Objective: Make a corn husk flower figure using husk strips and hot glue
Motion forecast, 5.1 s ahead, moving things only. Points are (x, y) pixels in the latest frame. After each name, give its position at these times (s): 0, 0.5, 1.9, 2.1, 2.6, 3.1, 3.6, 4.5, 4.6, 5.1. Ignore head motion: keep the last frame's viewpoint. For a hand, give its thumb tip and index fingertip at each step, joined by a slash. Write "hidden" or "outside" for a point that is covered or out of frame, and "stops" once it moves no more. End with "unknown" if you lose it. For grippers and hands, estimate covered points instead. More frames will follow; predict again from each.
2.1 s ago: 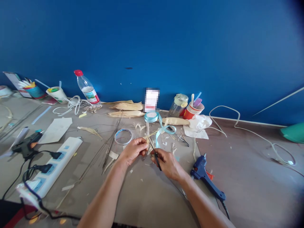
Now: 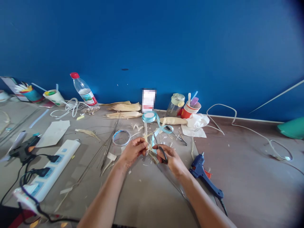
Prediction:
black-handled scissors: (161, 153) (156, 156) (171, 148) (170, 149) hidden hidden hidden hidden hidden hidden
narrow corn husk strip: (147, 143) (146, 142) (147, 137) (147, 137) (158, 150) hidden hidden hidden hidden hidden
left hand: (148, 143)/(146, 146) (148, 142)/(147, 144) (147, 140)/(146, 140) (148, 140)/(146, 140) (159, 151)/(156, 151) (139, 138)/(139, 137) (133, 140)/(133, 142) (131, 137)/(132, 138) (131, 137)/(132, 138) (142, 142)/(143, 144)
right hand: (157, 148)/(154, 150) (152, 156)/(149, 152) (175, 146)/(170, 142) (174, 148)/(168, 143) (159, 149)/(156, 149) (172, 140)/(171, 141) (168, 142)/(166, 142) (169, 141)/(168, 141) stops

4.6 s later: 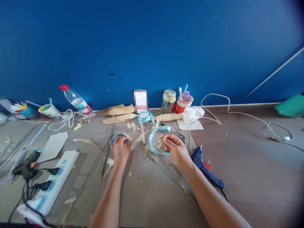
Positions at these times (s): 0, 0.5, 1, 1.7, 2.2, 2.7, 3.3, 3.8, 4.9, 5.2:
bunch of corn husk petals: hidden hidden hidden hidden hidden (145, 142) (141, 139) (141, 137) (153, 144) (152, 143)
left hand: (128, 140)/(129, 141) (139, 144)/(141, 146) (146, 152)/(149, 155) (144, 151)/(149, 153) (139, 150)/(145, 150) (141, 147)/(147, 145) (150, 145)/(151, 148) (142, 145)/(148, 144) (154, 152)/(154, 159) (152, 150)/(152, 159)
right hand: (163, 139)/(162, 140) (164, 138)/(163, 139) (156, 157)/(154, 161) (152, 160)/(153, 165) (157, 154)/(157, 159) (159, 154)/(157, 158) (152, 152)/(149, 158) (161, 145)/(159, 150) (159, 145)/(155, 145) (159, 147)/(154, 146)

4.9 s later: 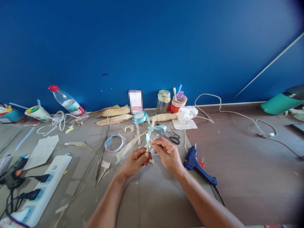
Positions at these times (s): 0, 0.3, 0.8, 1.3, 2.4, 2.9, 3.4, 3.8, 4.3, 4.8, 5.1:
bunch of corn husk petals: (148, 145) (147, 144) (138, 138) (145, 142) (141, 137) (136, 136) (131, 136) (134, 136) stops
single corn husk petal: hidden hidden hidden hidden (154, 144) (148, 145) (151, 144) (152, 144) (147, 150) (141, 142) (139, 141)
left hand: (150, 153)/(149, 161) (148, 151)/(148, 160) (142, 148)/(144, 155) (146, 152)/(146, 160) (146, 149)/(148, 152) (138, 143)/(141, 144) (131, 144)/(133, 143) (131, 144)/(134, 142) (144, 150)/(147, 152) (142, 148)/(140, 149) (142, 147)/(140, 147)
right hand: (154, 146)/(150, 146) (154, 148)/(149, 147) (154, 155)/(154, 143) (155, 151)/(152, 147) (158, 147)/(157, 148) (157, 143)/(156, 142) (155, 143)/(154, 143) (154, 144)/(153, 144) (150, 150)/(148, 150) (161, 138)/(159, 134) (162, 137)/(160, 134)

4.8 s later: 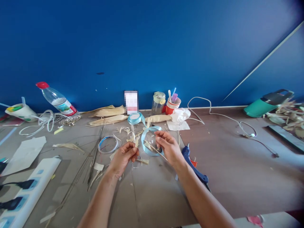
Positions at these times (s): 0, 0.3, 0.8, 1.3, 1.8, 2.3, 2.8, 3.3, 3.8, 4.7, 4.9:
thin wooden stick: (160, 154) (160, 154) (155, 152) (150, 152) (178, 169) (173, 160) (167, 160) (160, 161) (153, 161) (172, 166) (176, 167)
single corn husk petal: (137, 142) (134, 141) (138, 144) (141, 145) (142, 150) (141, 150) (141, 153) (136, 141) (139, 151) stops
left hand: (138, 148)/(136, 150) (138, 148)/(136, 148) (140, 149)/(140, 149) (142, 150)/(141, 151) (143, 150)/(142, 151) (144, 152)/(143, 155) (142, 154)/(141, 160) (136, 145)/(136, 148) (140, 153)/(142, 160) (144, 150)/(143, 156) (144, 152)/(142, 159)
right hand: (157, 138)/(155, 134) (158, 137)/(156, 135) (164, 157)/(162, 154) (154, 155)/(149, 153) (148, 155)/(147, 159) (143, 148)/(148, 158) (142, 149)/(150, 160) (172, 132)/(167, 148) (140, 148)/(140, 146) (142, 151)/(149, 159) (143, 150)/(149, 159)

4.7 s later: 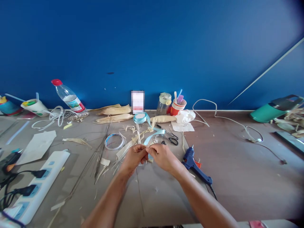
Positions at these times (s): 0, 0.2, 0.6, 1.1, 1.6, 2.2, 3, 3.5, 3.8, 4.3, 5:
thin wooden stick: (178, 163) (183, 165) (182, 165) (181, 166) (180, 167) (177, 168) (171, 169) (171, 169) hidden hidden hidden
bunch of corn husk petals: (137, 136) (137, 136) (137, 136) (137, 136) (137, 136) (137, 136) (137, 136) (137, 136) (136, 138) (138, 136) (150, 135)
single corn husk petal: (146, 148) (147, 149) (150, 148) (146, 141) (145, 147) (148, 147) (146, 140) (156, 137) (155, 138) stops
left hand: (150, 148)/(148, 154) (150, 149)/(148, 156) (150, 153)/(148, 158) (146, 146)/(147, 149) (147, 148)/(147, 152) (146, 150)/(147, 154) (145, 145)/(145, 150) (136, 144)/(136, 145) (138, 147)/(136, 148) (137, 145)/(138, 147) (145, 146)/(144, 143)
right hand: (148, 148)/(154, 157) (149, 147)/(155, 156) (151, 146)/(157, 158) (162, 138)/(161, 148) (147, 147)/(149, 155) (149, 145)/(155, 156) (157, 138)/(156, 134) (153, 139)/(153, 142) (151, 140)/(151, 142) (151, 141)/(151, 142) (153, 144)/(152, 144)

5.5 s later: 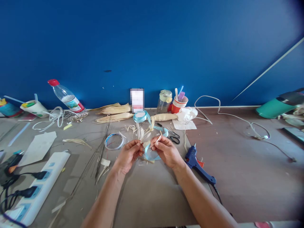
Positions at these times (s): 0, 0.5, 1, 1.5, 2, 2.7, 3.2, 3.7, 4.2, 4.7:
bunch of corn husk petals: (141, 134) (146, 137) (149, 140) (149, 137) (151, 138) (148, 137) (150, 140) (149, 137) (152, 138) (149, 137)
single corn husk petal: (159, 138) (156, 139) (155, 142) (151, 140) (158, 142) (154, 140) (153, 145) (153, 139) (155, 146) (150, 142)
left hand: (143, 144)/(142, 145) (145, 145)/(144, 148) (147, 147)/(147, 149) (146, 145)/(145, 148) (148, 147)/(148, 148) (145, 145)/(147, 146) (147, 150)/(150, 152) (147, 148)/(148, 149) (149, 147)/(149, 148) (145, 145)/(146, 146)
right hand: (155, 143)/(155, 143) (152, 143)/(151, 144) (152, 145)/(151, 146) (154, 143)/(153, 139) (155, 140)/(157, 144) (157, 139)/(157, 140) (156, 145)/(154, 144) (156, 142)/(154, 140) (155, 140)/(155, 146) (162, 133)/(155, 145)

